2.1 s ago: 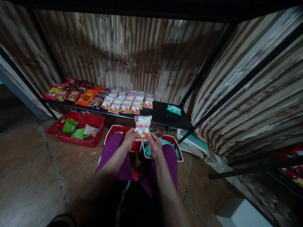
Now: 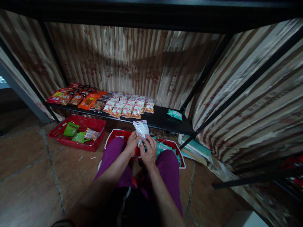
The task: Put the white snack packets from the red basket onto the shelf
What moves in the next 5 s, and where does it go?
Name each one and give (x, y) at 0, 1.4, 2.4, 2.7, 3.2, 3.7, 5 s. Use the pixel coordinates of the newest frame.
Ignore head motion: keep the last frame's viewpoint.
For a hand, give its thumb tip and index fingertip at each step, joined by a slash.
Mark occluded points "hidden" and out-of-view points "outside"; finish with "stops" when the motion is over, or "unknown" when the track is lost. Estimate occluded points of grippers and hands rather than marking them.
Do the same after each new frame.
white snack packet: (142, 132) (140, 136) (140, 136) (140, 137) (141, 135) (148, 138) (157, 120)
left hand: (157, 137)/(156, 134) (153, 134)/(153, 137) (153, 134)/(153, 137) (153, 135)/(153, 137) (154, 135)/(154, 136) (153, 139)/(152, 139) (164, 124)/(163, 118)
right hand: (157, 146)/(156, 140) (162, 143)/(163, 140) (163, 142)/(162, 141) (163, 143)/(164, 140) (155, 144)/(157, 137) (163, 143)/(166, 139) (171, 125)/(172, 124)

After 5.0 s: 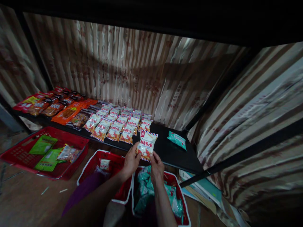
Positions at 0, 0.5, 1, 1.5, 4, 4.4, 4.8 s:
white snack packet: (147, 146) (155, 127) (155, 124) (154, 125) (133, 138) stops
white snack packet: (105, 165) (105, 165) (105, 165) (105, 165) (113, 175) (118, 175) (123, 178)
left hand: (155, 156)/(154, 145) (157, 140)/(158, 132) (156, 141)/(158, 134) (156, 141)/(158, 134) (126, 177)/(128, 177) (125, 182)/(125, 176) (136, 179)/(139, 176)
right hand: (165, 156)/(166, 153) (166, 140)/(168, 138) (166, 138)/(166, 137) (164, 139)/(165, 138) (129, 172)/(128, 177) (137, 183)/(139, 183) (147, 197)/(150, 194)

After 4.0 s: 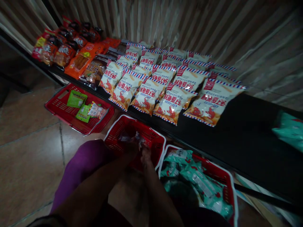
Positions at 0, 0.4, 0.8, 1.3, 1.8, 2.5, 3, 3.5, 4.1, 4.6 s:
white snack packet: (139, 140) (143, 145) (148, 169) (136, 208) outside outside outside outside (152, 215) (150, 209)
left hand: (151, 146)/(154, 146) (150, 158)/(151, 151) (171, 216)/(174, 190) unknown
right hand: (156, 144)/(154, 146) (165, 166)/(167, 163) outside/(191, 221) outside unknown

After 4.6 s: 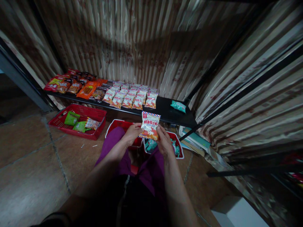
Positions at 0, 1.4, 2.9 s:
white snack packet: (150, 126) (144, 131) (161, 124)
left hand: (161, 133)/(159, 129) (155, 121)/(156, 122) (172, 121)/(172, 120)
right hand: (171, 129)/(171, 127) (162, 139)/(164, 130) (184, 124)/(180, 124)

